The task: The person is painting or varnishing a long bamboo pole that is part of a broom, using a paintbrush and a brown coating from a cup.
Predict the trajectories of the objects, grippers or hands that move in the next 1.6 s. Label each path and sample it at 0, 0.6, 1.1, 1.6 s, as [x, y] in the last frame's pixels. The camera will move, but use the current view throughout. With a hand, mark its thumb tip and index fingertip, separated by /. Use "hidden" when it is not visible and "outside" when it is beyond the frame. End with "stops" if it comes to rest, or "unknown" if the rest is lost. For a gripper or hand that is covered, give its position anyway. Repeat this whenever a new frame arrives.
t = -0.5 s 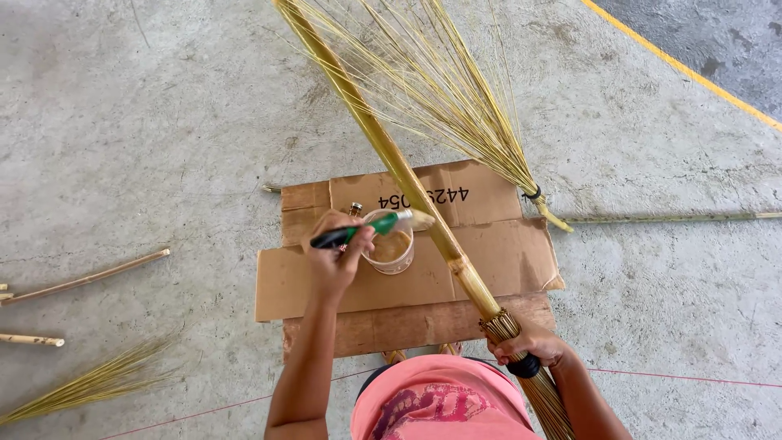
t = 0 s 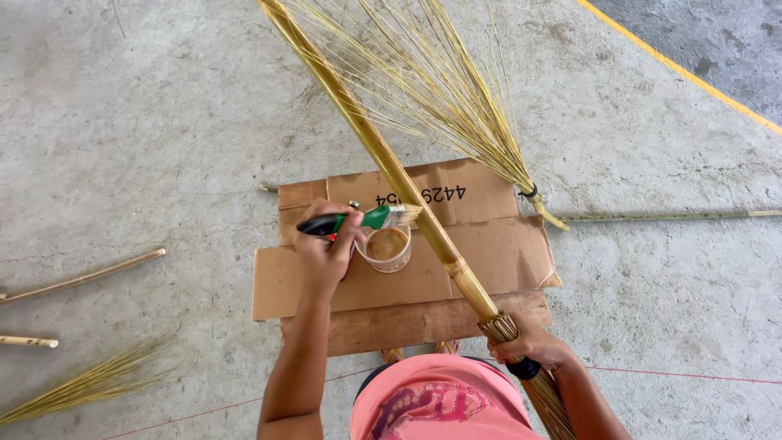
green and black paintbrush: [365, 220] [370, 220] [345, 193] [359, 219]
left hand: [358, 215]/[352, 217] [365, 215]/[359, 218] [340, 189]/[334, 192] [350, 213]/[346, 217]
right hand: [496, 355]/[491, 327] [486, 350]/[487, 321] [480, 351]/[485, 326] [488, 336]/[490, 314]

